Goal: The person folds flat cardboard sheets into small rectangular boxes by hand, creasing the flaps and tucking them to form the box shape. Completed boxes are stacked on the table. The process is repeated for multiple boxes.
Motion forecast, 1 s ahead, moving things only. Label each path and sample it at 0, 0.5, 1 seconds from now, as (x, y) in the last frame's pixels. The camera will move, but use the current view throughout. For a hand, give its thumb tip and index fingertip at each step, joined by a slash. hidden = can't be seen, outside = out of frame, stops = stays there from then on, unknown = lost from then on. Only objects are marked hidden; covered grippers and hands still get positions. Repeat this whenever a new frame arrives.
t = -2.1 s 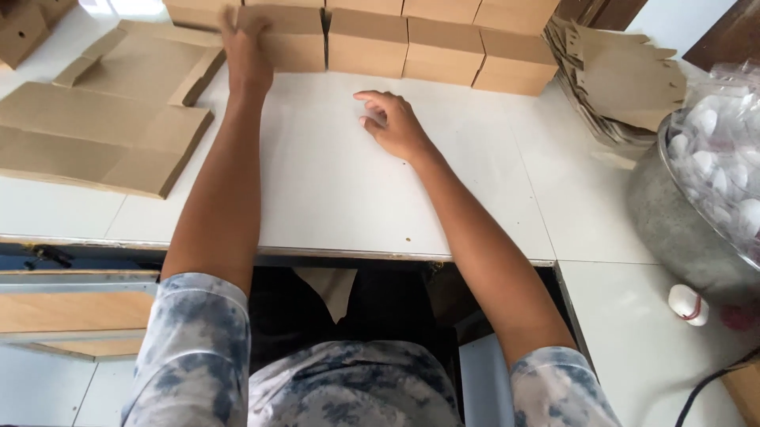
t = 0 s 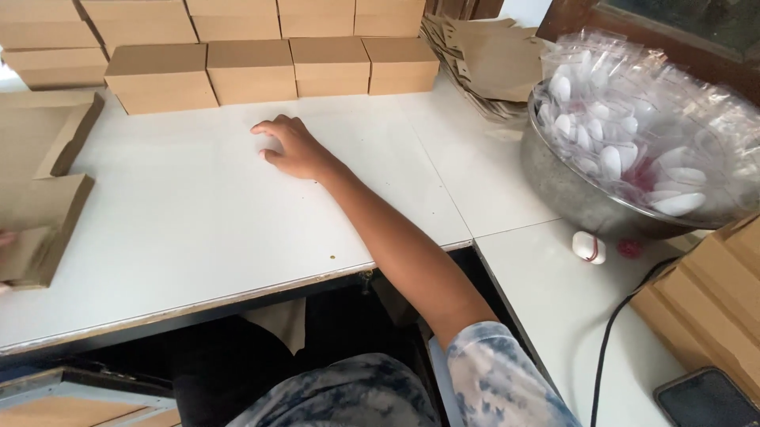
right hand: (266, 153)/(253, 134) (265, 154)/(251, 134) (221, 137)/(210, 69)

